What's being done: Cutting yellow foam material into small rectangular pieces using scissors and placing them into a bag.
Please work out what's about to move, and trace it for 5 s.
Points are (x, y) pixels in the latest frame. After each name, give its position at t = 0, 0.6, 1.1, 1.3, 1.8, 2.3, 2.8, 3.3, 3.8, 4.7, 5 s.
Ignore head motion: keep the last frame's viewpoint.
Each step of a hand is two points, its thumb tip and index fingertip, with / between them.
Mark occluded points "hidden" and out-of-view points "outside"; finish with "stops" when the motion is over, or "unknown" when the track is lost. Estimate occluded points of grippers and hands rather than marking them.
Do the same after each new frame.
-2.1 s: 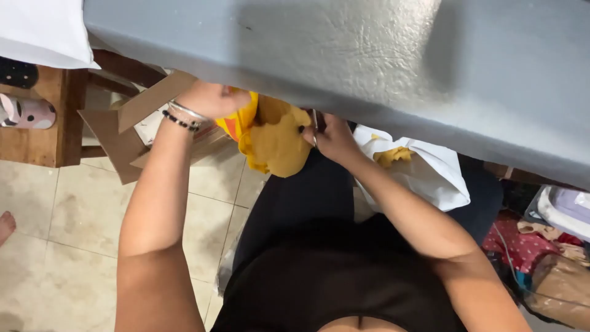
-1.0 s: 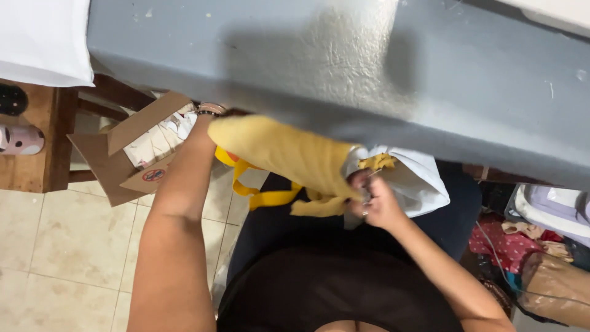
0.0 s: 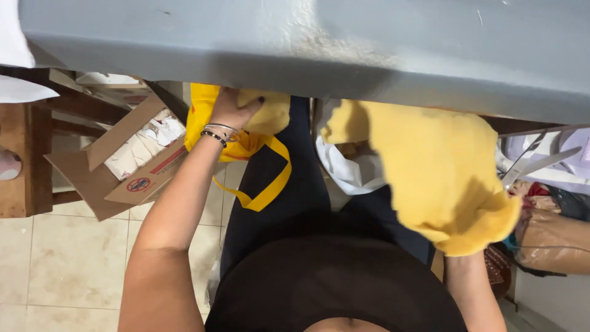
metal scissors: (512, 175) (493, 177) (478, 178) (472, 192) (455, 235) (384, 206) (378, 192) (389, 157) outside (524, 203) (461, 211)
large yellow foam sheet: (433, 171) (438, 176) (435, 206) (469, 227) (274, 197) (266, 139) (258, 107) (233, 69) outside outside outside
small yellow foam scrap: hidden hidden hidden hidden hidden hidden hidden hidden hidden outside (350, 15)
yellow tote bag with foam: (230, 124) (233, 131) (224, 139) stops
left hand: (262, 101)/(248, 83) (217, 102)/(217, 100) (356, 194)/(355, 195) (377, 210)/(384, 212) (185, 161)/(111, 126) (213, 164)/(188, 129) (200, 141)/(170, 91) (170, 114)/(130, 50) (79, 15)/outside outside (291, 2)/(283, 9)
right hand: (454, 202)/(460, 174) (487, 209)/(471, 182) (517, 231)/(469, 189) (545, 263)/(480, 208) (430, 304)/(416, 225) (357, 252)/(370, 214) (355, 240)/(366, 225) (343, 222)/(364, 215) (337, 39)/(313, 90) outside/(463, 244) (474, 272)/(424, 225)

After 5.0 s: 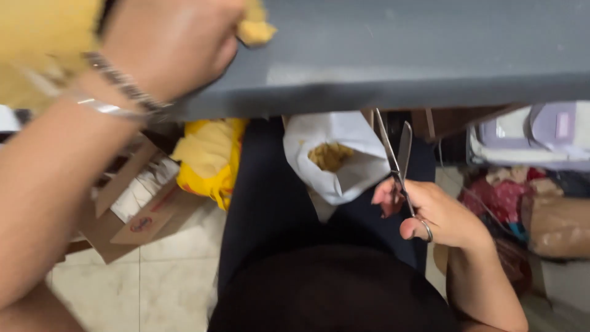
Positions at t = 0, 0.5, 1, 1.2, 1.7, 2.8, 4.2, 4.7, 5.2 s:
metal scissors: (400, 180) (382, 197) (345, 182) (350, 184) (344, 185) (340, 188) (346, 190) (335, 186) (365, 181)
small yellow foam scrap: (254, 28) (308, 172) (325, 171) (321, 170) (325, 174) (324, 173) (321, 167) (320, 169) hidden
left hand: (208, 27)/(202, 33) (290, 181)/(300, 165) (316, 172)/(321, 166) (315, 165)/(318, 161) (320, 168)/(324, 166) (320, 176)/(317, 165) (319, 169)/(318, 158) (319, 169)/(319, 165) (292, 174)/(293, 168)
right hand: (411, 229)/(379, 202) (379, 228)/(378, 215) (342, 206)/(349, 208) (346, 205)/(356, 208) (340, 208)/(351, 208) (335, 210)/(347, 211) (340, 209)/(349, 215) (330, 207)/(340, 213) (366, 212)/(359, 212)

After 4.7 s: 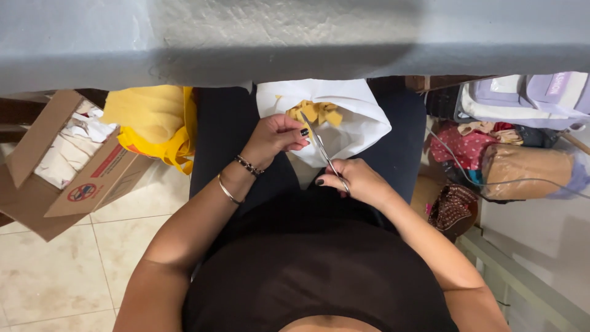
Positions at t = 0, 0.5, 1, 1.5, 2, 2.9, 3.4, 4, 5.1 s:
metal scissors: (324, 155) (375, 166) (287, 194) (252, 185) (236, 166) (197, 141) (126, 183) (88, 208) (178, 137)
bunch of yellow foam strips: hidden hidden hidden hidden hidden hidden hidden (85, 256) (51, 274)
left hand: (305, 134)/(303, 126) (283, 158)/(283, 150) unknown
right hand: (319, 181)/(329, 184) (379, 211)/(360, 198) (299, 264)/(305, 228) (267, 249)/(263, 213) (275, 240)/(286, 173) (250, 203)/(266, 157) (182, 248)/(199, 186) (144, 274)/(176, 211) (239, 249)/(274, 165)

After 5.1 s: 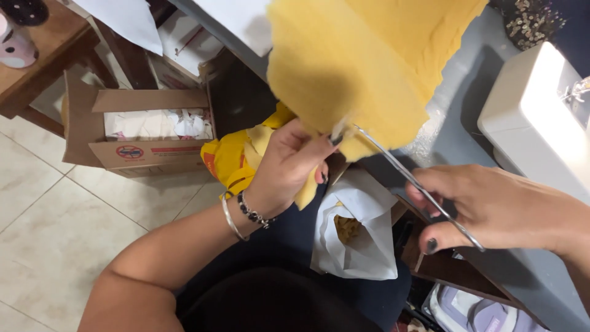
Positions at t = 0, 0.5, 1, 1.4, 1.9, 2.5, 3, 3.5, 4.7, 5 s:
metal scissors: (415, 183) (384, 172) (356, 172) (346, 172) (324, 159) (477, 230) (382, 176) (376, 179) (335, 154) (316, 145)
large yellow foam sheet: (369, 55) (363, 63) (369, 64) (376, 59) (375, 51) (381, 48) (376, 53) (380, 50) (385, 52) (391, 41)
bunch of yellow foam strips: (307, 189) (288, 195) (279, 196) (260, 189) (287, 167) (344, 194) (313, 203) (298, 190) (284, 195) (294, 188)
left hand: (336, 141)/(335, 146) (323, 150)/(320, 148) (315, 151)/(305, 173) (283, 138)/(287, 151) (277, 142)/(281, 145) (371, 146)/(364, 167) (328, 149)/(319, 180) (300, 132)/(299, 150) (282, 131)/(285, 164) (290, 136)/(288, 154)
right hand: (412, 240)/(437, 218) (388, 228)/(419, 206) (363, 228)/(399, 205) (357, 226)/(387, 212) (336, 212)/(372, 199) (487, 285)/(493, 264) (390, 231)/(408, 210) (380, 228)/(409, 210) (344, 202)/(369, 187) (314, 190)/(351, 179)

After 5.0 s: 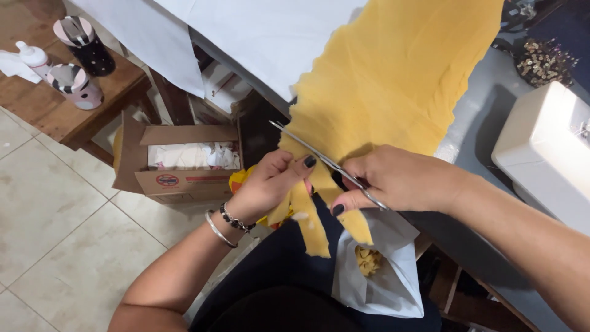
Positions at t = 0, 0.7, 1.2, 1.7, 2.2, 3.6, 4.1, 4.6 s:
metal scissors: (332, 165) (512, 241) (444, 208) (395, 205) (379, 198) (322, 157) (389, 262) (408, 292)
large yellow foam sheet: (396, 78) (405, 74) (392, 87) (386, 99) (382, 96) (381, 117) stops
bunch of yellow foam strips: (312, 205) (354, 208) (361, 219) (342, 229) (299, 209) (308, 207) (342, 237) (363, 266)
left hand: (309, 159)/(307, 175) (363, 168)/(368, 160) (385, 168)/(355, 188) (371, 184)/(355, 212) (315, 153)/(295, 177) (320, 161)/(322, 164) (352, 220)/(356, 220) (373, 247)/(362, 256)
right hand: (329, 205)/(364, 197) (561, 306)/(528, 278) (458, 260)/(471, 254) (402, 253)/(418, 242) (382, 242)/(410, 232) (323, 204)/(348, 189) (366, 266)/(378, 254) (387, 292)/(395, 295)

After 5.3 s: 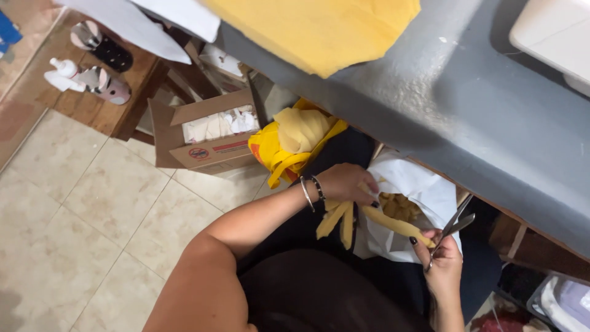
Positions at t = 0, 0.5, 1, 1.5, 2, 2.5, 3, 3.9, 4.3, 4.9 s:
metal scissors: (445, 232) (466, 245) (415, 250) (412, 257) (402, 247) stops
bunch of yellow foam strips: (360, 215) (341, 202) (339, 211) (338, 209) (338, 212) (345, 216) (353, 220) (364, 225) (360, 224) (364, 227)
left hand: (374, 204)/(377, 190) (359, 192)/(363, 189) (357, 207)/(358, 202) (353, 202)/(352, 197) (358, 205)/(355, 201) (364, 209)/(362, 205) (372, 210)/(370, 207) (386, 214)/(382, 210) (382, 217)/(377, 210) (388, 216)/(381, 210)
right hand: (415, 242)/(424, 237) (432, 254)/(438, 246) (402, 265)/(397, 278) (404, 269)/(393, 281) (388, 263)/(387, 275) (386, 261)/(386, 273) (382, 262)/(384, 273) (383, 264)/(383, 268) (384, 263)/(386, 272) (386, 265)/(387, 278)

